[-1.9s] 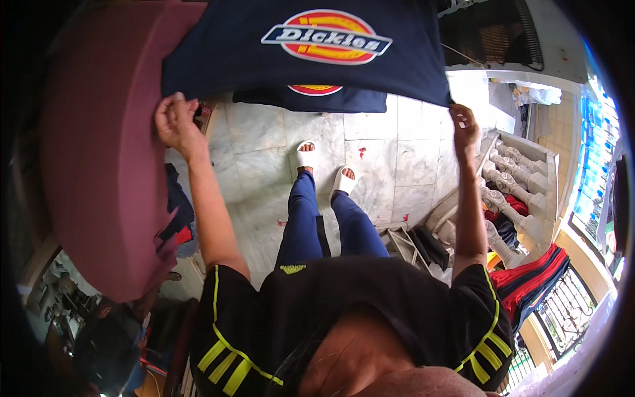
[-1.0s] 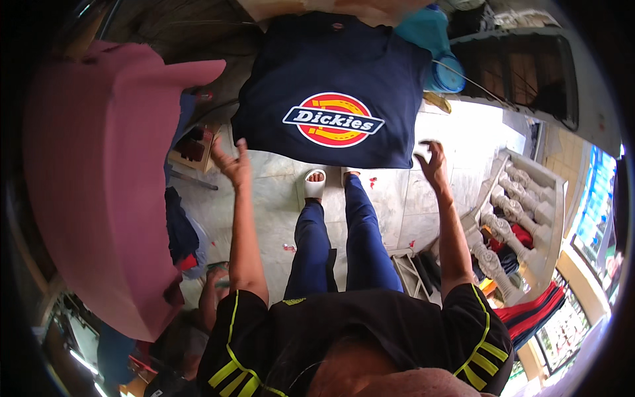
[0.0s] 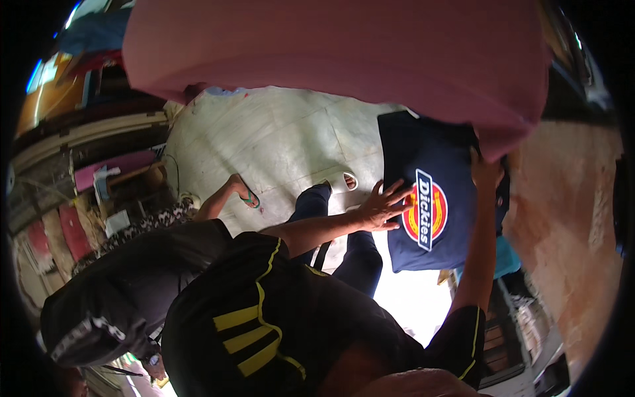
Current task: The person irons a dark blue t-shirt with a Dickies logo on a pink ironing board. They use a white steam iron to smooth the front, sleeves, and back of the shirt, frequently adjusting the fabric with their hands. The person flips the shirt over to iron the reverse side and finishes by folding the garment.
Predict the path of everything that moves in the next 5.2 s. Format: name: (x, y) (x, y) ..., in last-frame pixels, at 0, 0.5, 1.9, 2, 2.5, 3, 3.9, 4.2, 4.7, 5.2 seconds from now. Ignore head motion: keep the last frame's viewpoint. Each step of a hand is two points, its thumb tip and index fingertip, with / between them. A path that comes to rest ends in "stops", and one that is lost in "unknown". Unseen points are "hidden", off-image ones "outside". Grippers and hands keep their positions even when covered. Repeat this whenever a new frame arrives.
dark blue Dickies t-shirt: (439, 189) (440, 210) stops
dark blue Dickies t-shirt: (263, 76) (263, 76) (263, 76) (263, 76) (162, 45) (50, 107) hidden hidden outside outside
left hand: (396, 225)/(413, 204) (257, 115)/(258, 114) (244, 55)/(243, 56) (249, 56)/(252, 58) (173, 78)/(176, 76) (83, 101)/(87, 92) unknown
right hand: (472, 152)/(484, 142) (356, 153)/(350, 114) outside outside outside (147, 45)/(138, 22) unknown

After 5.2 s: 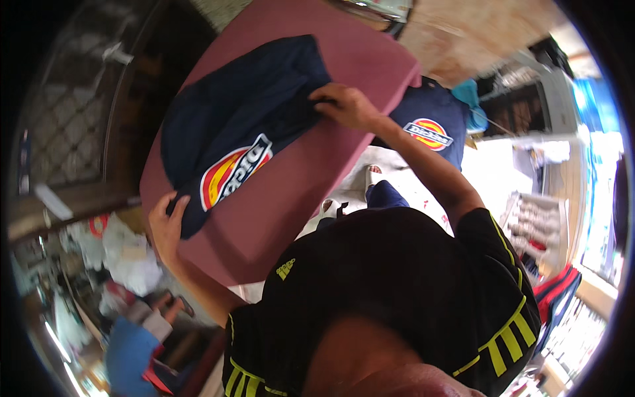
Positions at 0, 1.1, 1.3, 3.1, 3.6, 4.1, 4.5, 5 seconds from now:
dark blue Dickies t-shirt: (238, 124) (248, 162) (242, 166) (230, 308) (305, 352) (297, 391) (334, 321) (274, 331)
left hand: (184, 198)/(176, 195) (305, 202)/(284, 192) (305, 106)/(287, 103) outside outside outside (403, 379)/(399, 380) outside
right hand: (319, 107)/(313, 97) (298, 72)/(299, 67) (290, 69)/(292, 66) unknown

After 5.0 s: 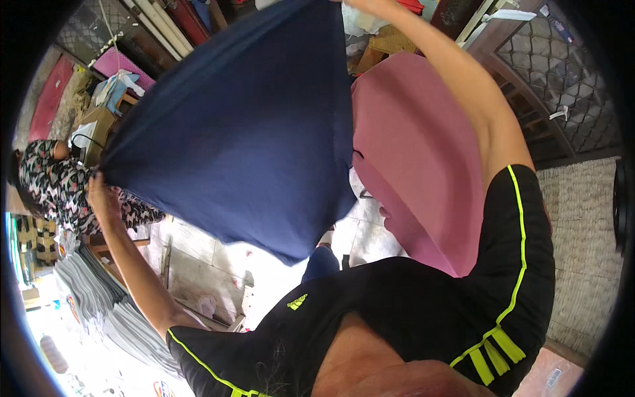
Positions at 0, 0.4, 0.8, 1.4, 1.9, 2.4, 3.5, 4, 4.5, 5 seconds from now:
dark blue Dickies t-shirt: (253, 134) (169, 47) (479, 179) (477, 195) (478, 226) (496, 233) (483, 178) (476, 170) (467, 161) (462, 146)

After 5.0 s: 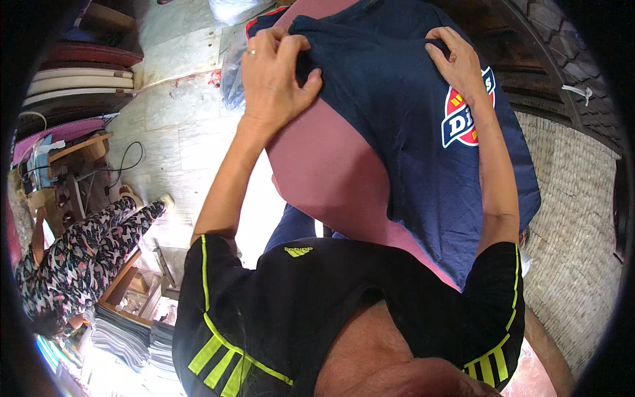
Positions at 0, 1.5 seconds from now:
left hand: (314, 65)/(302, 42) (287, 30)/(274, 38)
right hand: (428, 45)/(429, 37) (440, 9)/(441, 5)

